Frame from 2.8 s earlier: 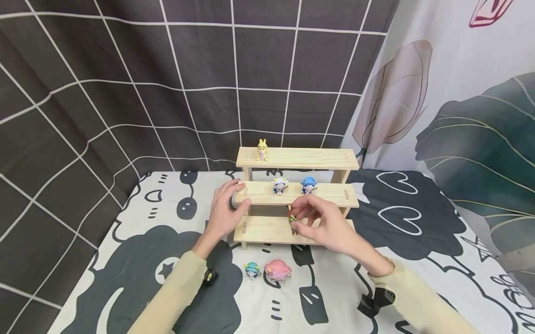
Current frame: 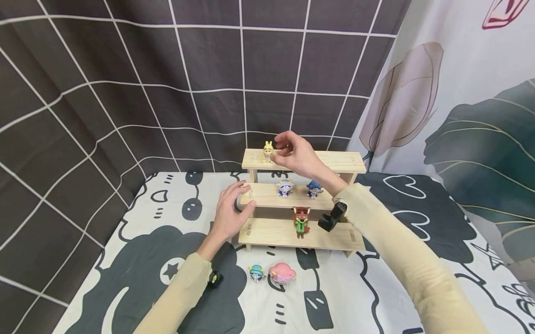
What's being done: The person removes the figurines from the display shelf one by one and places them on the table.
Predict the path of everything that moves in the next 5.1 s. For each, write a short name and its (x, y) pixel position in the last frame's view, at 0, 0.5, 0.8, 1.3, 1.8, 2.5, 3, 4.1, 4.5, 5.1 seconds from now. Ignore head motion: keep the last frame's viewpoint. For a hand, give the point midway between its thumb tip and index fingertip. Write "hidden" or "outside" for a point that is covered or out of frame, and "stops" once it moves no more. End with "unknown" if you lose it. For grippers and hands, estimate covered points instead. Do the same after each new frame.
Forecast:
yellow rabbit figurine: (268, 151) (268, 152) (268, 152) (268, 152) (269, 152) (277, 159) (281, 168) (296, 202) (302, 218) (307, 236)
right hand: (277, 150) (272, 148) (271, 149) (271, 149) (272, 150) (280, 159) (284, 168) (299, 204) (306, 218) (311, 237)

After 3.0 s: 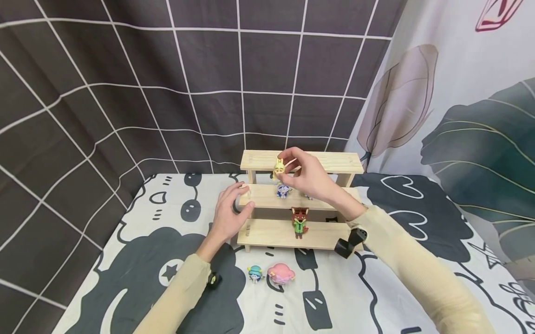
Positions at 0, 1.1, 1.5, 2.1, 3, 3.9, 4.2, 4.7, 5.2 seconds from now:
yellow rabbit figurine: (279, 169) (294, 202) (300, 218) (306, 236) (311, 256) (308, 269) (307, 272) stops
right hand: (282, 168) (297, 204) (304, 218) (309, 237) (314, 257) (310, 271) (310, 273) stops

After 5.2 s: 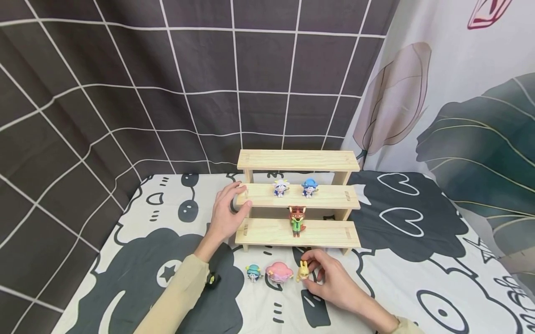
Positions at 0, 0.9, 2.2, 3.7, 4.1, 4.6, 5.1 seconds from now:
right hand: (305, 273) (313, 268) (330, 227) (327, 193) (326, 189) (322, 187) (317, 186)

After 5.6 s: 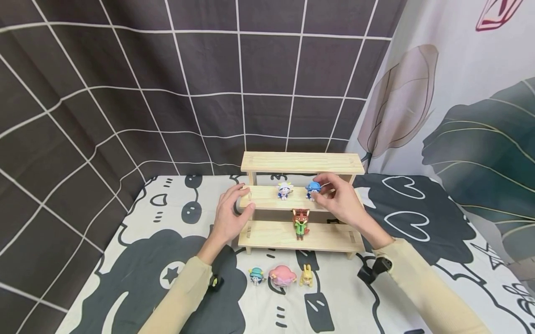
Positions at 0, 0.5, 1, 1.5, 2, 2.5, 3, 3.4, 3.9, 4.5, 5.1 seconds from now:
blue-hatted figurine: (313, 190) (314, 191) (318, 193) (321, 199) (325, 212) (328, 227) (333, 244) (333, 252) (332, 259) (330, 268) (328, 273)
right hand: (318, 189) (318, 190) (322, 193) (325, 200) (330, 213) (331, 228) (337, 246) (337, 255) (336, 262) (333, 270) (331, 276)

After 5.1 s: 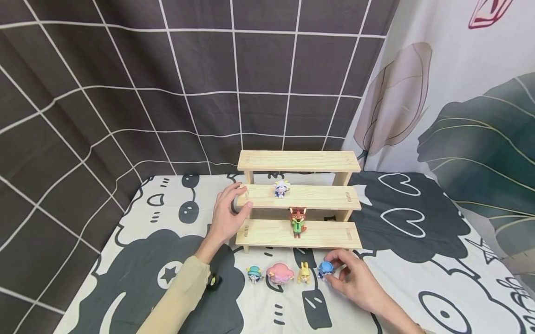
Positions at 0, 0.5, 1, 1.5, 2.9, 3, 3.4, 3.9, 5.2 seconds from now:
right hand: (328, 273) (328, 275) (328, 274) (335, 265) (324, 217) (322, 214) (314, 202) (306, 193) (290, 187)

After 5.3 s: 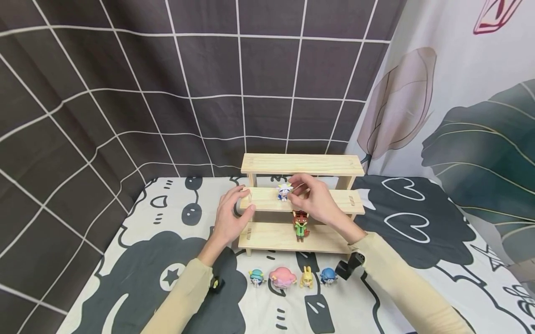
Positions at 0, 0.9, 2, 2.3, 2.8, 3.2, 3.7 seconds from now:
white and purple figurine: (285, 191) (285, 191) (288, 193) (291, 197) (300, 206) (309, 214) (317, 223)
right hand: (293, 190) (286, 191) (290, 193) (293, 196) (303, 206) (312, 216) (322, 225)

